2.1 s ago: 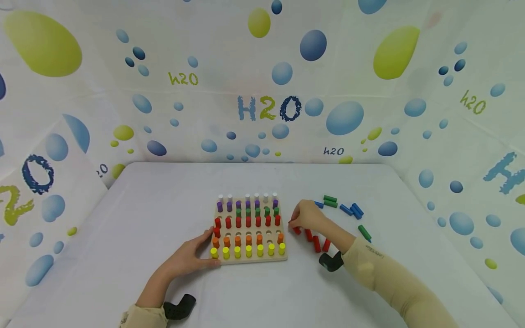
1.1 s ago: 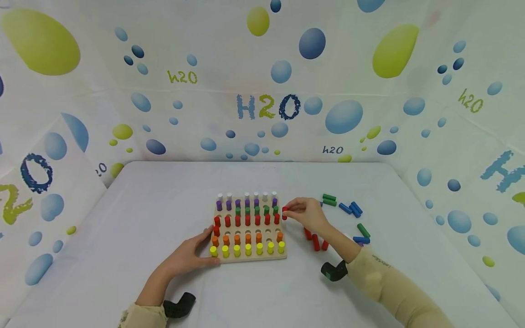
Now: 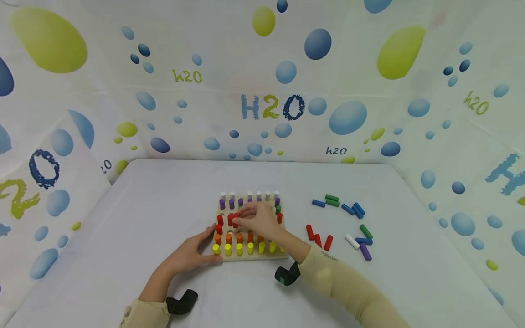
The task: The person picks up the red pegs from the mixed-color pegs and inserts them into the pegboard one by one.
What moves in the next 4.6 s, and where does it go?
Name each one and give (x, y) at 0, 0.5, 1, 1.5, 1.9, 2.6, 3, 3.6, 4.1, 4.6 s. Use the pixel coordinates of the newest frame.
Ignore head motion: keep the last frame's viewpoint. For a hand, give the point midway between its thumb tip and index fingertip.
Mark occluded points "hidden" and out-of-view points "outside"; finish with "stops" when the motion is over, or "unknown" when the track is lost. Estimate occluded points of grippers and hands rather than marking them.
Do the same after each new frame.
right hand: (228, 219) (223, 227) (224, 227) (236, 214) (258, 207) (299, 207) (302, 216) (302, 231) (302, 228) (302, 226)

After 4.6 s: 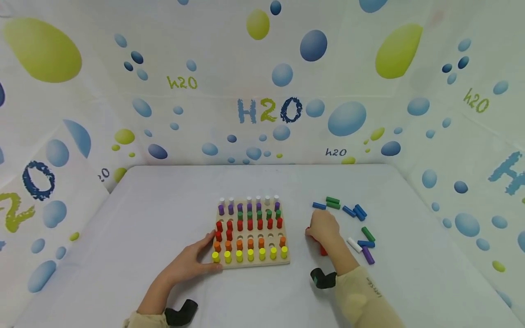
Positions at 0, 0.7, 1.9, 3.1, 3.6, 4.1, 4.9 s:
red peg: (310, 234) (303, 216) (240, 226) (239, 233) stops
right hand: (303, 230) (295, 214) (234, 224) (233, 234) (248, 224) (284, 214) (321, 227)

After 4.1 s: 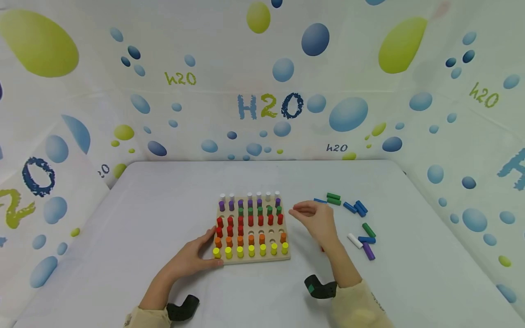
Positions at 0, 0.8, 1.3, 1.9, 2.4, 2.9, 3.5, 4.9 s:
red peg: (331, 244) (331, 244) (333, 249) (333, 249) (333, 250) (335, 250) (330, 227) (282, 221)
right hand: (285, 210) (322, 224) (328, 241) (329, 239) (330, 242) (331, 242) (321, 224) (277, 218)

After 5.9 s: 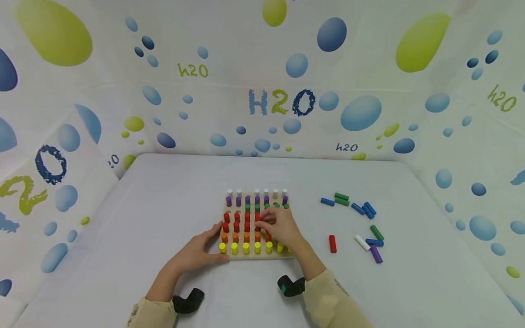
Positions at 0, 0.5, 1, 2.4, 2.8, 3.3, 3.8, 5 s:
red peg: (332, 243) (332, 243) hidden (331, 249) (330, 250) (333, 248) (331, 235) (296, 215)
right hand: (250, 222) (250, 226) (282, 221) (325, 242) (324, 239) (325, 239) (325, 229) (291, 213)

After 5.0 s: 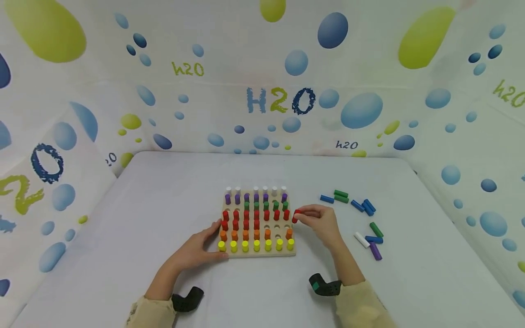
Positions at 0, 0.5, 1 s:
red peg: (295, 217) (278, 216) hidden
right hand: (290, 213) (272, 214) unknown

